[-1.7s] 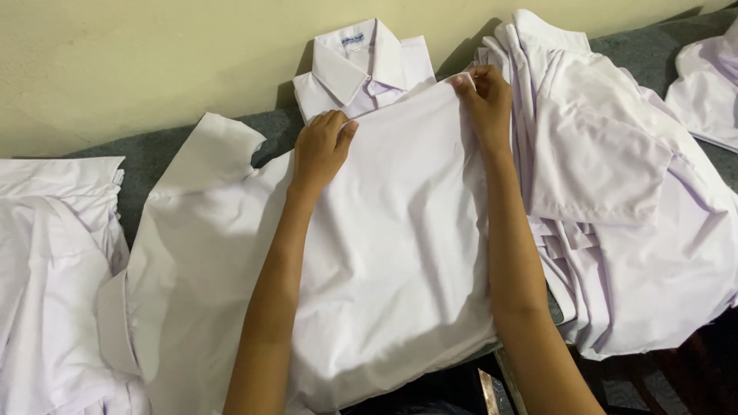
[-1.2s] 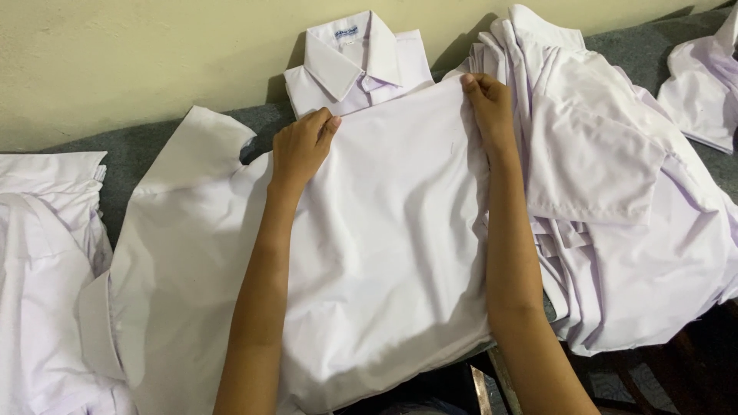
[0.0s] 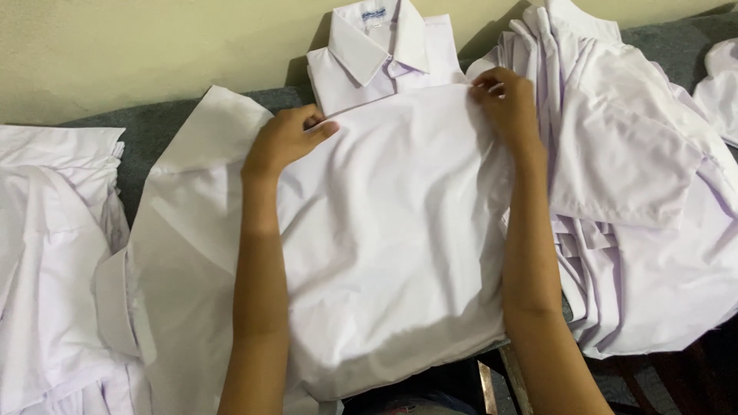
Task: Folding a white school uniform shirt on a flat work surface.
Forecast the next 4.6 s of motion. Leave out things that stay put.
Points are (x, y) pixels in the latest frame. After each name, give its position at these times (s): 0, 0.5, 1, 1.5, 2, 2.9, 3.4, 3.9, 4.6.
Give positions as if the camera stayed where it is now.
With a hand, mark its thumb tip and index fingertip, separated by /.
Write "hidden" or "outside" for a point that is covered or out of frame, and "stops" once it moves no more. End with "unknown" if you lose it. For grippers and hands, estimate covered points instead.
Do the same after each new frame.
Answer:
left hand: (336, 125)/(316, 135) (436, 155)/(443, 121) (433, 155)/(442, 122) (433, 155)/(440, 122) (432, 155)/(441, 123) (310, 170)/(306, 137) (303, 156)/(300, 129) stops
right hand: (477, 94)/(474, 87) (467, 156)/(499, 81) (470, 142)/(496, 82) (477, 113)/(493, 87) (493, 93)/(499, 86) (522, 115)/(513, 81) (348, 194)/(340, 179) (340, 198)/(344, 194) (367, 234)/(359, 240)

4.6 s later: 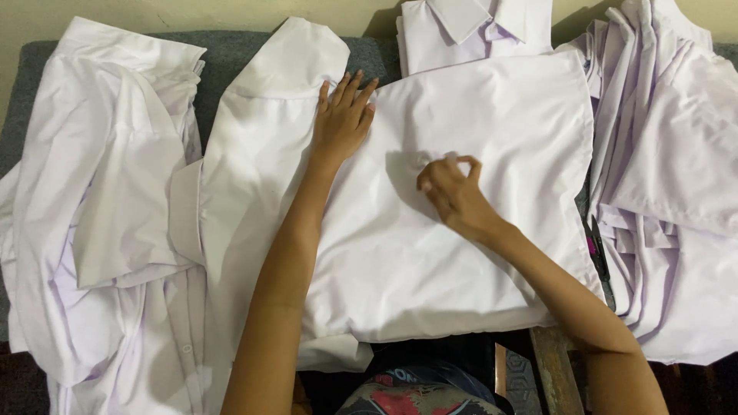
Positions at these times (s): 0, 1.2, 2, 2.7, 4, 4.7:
left hand: (369, 104)/(376, 80) (372, 105)/(377, 81) (370, 105)/(376, 85) (371, 107)/(376, 88) (483, 223)/(505, 195) (544, 224)/(573, 205)
right hand: (433, 188)/(424, 191) (436, 360)/(413, 309) (431, 393)/(413, 371) (422, 405)/(441, 399) (590, 304)/(597, 316) (594, 300)/(595, 316)

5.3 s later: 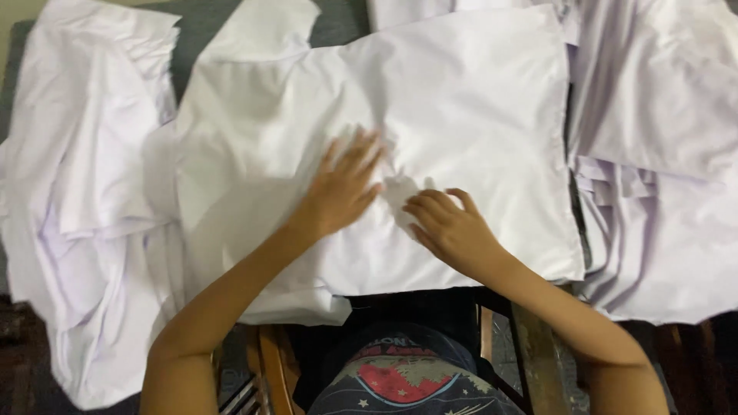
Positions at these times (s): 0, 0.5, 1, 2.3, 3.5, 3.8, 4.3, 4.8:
left hand: (382, 186)/(388, 147) (254, 154)/(254, 128) (267, 195)/(263, 156) (240, 243)/(225, 209) (250, 191)/(233, 162) stops
right hand: (412, 227)/(405, 209) (331, 245)/(313, 212) (346, 251)/(336, 241) (243, 160)/(230, 150) (268, 202)/(252, 174) (311, 288)/(297, 275) (254, 169)/(251, 162) (256, 156)/(261, 156)

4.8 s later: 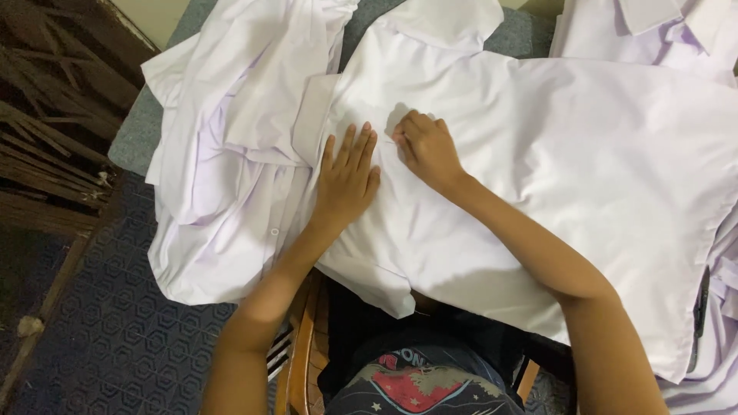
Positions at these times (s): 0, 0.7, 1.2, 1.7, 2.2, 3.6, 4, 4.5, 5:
left hand: (375, 167)/(374, 134) (315, 229)/(301, 233) (322, 230)/(314, 225) (314, 243)/(307, 260) (322, 235)/(308, 259) (294, 236)/(331, 234) (322, 238)/(329, 225) (352, 205)/(346, 206) (343, 199)/(338, 201)
right hand: (396, 136)/(399, 138) (381, 272)/(363, 242) (425, 326)/(427, 304) (402, 284)/(383, 254) (418, 297)/(403, 277) (405, 289)/(390, 252) (422, 245)/(412, 234) (447, 239)/(436, 235) (485, 289)/(475, 286)

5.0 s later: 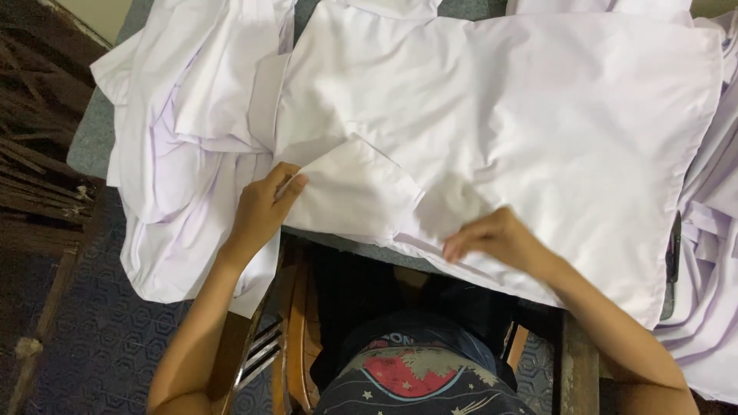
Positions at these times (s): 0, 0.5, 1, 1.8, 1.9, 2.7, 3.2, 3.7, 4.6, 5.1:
white short-sleeved uniform shirt: (473, 141) (474, 141) (476, 125) (475, 117) (480, 116) (495, 113) (477, 117) (482, 118) stops
left hand: (304, 178)/(302, 181) (295, 167)/(296, 164) (299, 100)/(294, 93) (311, 106)/(290, 114) (306, 102)/(292, 106) (273, 128)/(280, 138) (279, 156)/(275, 156) (276, 159)/(275, 159) (374, 200)/(378, 197) (419, 210)/(432, 175)
right hand: (453, 253)/(443, 251) (434, 264)/(421, 233) (603, 310)/(588, 265) (659, 207)/(684, 204) (655, 208)/(681, 202) (655, 200)/(682, 185) (682, 221)/(700, 221) (671, 224)/(672, 232) (576, 214)/(583, 190) (480, 232)/(480, 197)

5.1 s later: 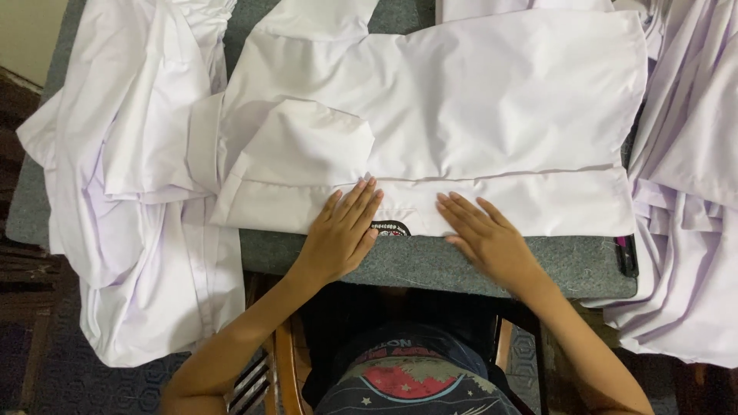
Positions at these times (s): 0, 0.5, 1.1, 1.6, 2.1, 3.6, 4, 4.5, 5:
left hand: (378, 230)/(385, 193) (381, 228)/(388, 194) (411, 220)/(416, 184) (413, 216)/(414, 181) (399, 178)/(391, 177) (327, 230)/(341, 209) (213, 198)/(221, 192) (227, 206)/(228, 210) (225, 210)/(225, 213)
right hand: (441, 242)/(435, 208) (483, 265)/(483, 257) (478, 213)/(476, 179) (570, 193)/(573, 165) (578, 154)/(579, 161) (569, 191)/(586, 155) (529, 209)/(498, 174) (378, 235)/(370, 195) (380, 235)/(371, 197)

